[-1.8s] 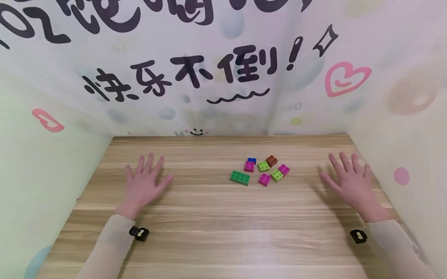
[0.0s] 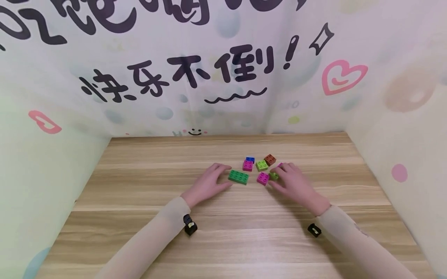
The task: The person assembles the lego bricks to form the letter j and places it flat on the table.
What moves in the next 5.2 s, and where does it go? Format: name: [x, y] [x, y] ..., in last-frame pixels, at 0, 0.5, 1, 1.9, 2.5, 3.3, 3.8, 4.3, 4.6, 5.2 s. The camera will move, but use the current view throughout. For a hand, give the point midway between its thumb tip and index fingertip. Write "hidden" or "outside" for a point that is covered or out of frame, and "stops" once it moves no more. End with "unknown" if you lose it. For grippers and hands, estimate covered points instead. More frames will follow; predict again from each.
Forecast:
long dark green lego brick: [238, 177] [238, 177] [238, 186] [239, 198] [239, 198] [242, 200] stops
magenta square lego brick: [263, 178] [263, 178] [262, 179] [255, 192] [251, 196] [254, 198] stops
left hand: [231, 176] [237, 177] [236, 186] [236, 198] [237, 200] [240, 202] [242, 201] [240, 174] [244, 166] [247, 165]
right hand: [269, 178] [264, 180] [262, 179] [253, 193] [248, 196] [251, 199] stops

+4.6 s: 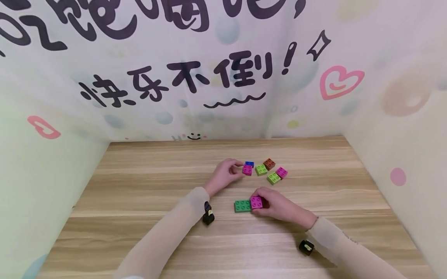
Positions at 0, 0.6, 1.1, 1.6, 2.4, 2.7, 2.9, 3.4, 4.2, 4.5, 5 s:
magenta square lego brick: [247, 170] [247, 169] [243, 172] [238, 177] [233, 193] [233, 201] stops
left hand: [244, 170] [246, 169] [243, 171] [239, 177] [233, 193] [234, 202] [234, 204] [236, 205] [239, 204] [245, 202] [247, 202]

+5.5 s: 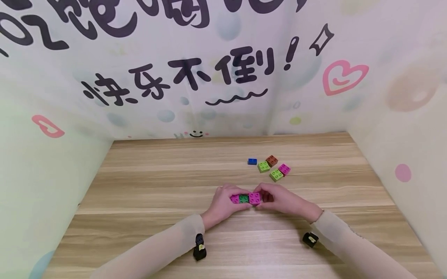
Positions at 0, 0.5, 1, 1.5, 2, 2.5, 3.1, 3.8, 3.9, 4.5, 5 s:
magenta square lego brick: [284, 169] [284, 169] [284, 169] [284, 169] [284, 169] [287, 174] [286, 178] [274, 185] [272, 186] [262, 192] [257, 194]
right hand: [254, 201] [267, 191] [285, 168] [283, 169] [282, 171] [287, 175] [286, 180] [274, 186] [273, 186] [262, 193] [257, 195]

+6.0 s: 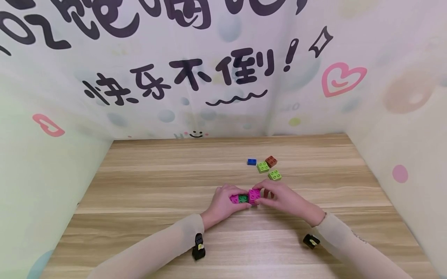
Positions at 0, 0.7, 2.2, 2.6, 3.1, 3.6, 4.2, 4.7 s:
right hand: [254, 196] [253, 197] [252, 197] [254, 194] [270, 177] [274, 175] [273, 175] [276, 178]

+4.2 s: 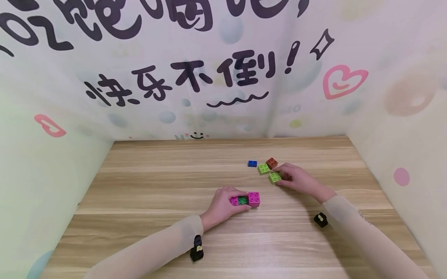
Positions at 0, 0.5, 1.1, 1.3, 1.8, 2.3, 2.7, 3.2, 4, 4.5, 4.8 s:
lime green square lego brick: [275, 177] [277, 179] [277, 182] [275, 183] [271, 185] [264, 189] [259, 191] [255, 193] stops
right hand: [274, 177] [276, 180] [277, 183] [275, 185] [271, 187] [264, 191] [259, 193] [255, 195] stops

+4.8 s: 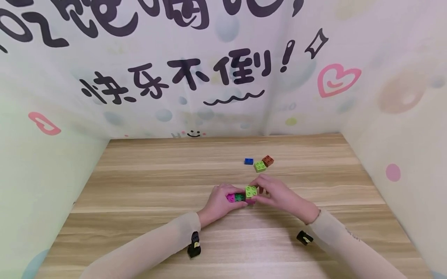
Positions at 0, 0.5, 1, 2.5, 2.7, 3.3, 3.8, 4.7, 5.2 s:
brown square lego brick: [267, 160] [267, 160] [267, 160] [268, 161] [268, 161] [270, 164] [273, 170] [271, 177] [265, 180]
right hand: [250, 193] [249, 194] [259, 183] [266, 160] [266, 161] [270, 165] [273, 171] [271, 178] [266, 181]

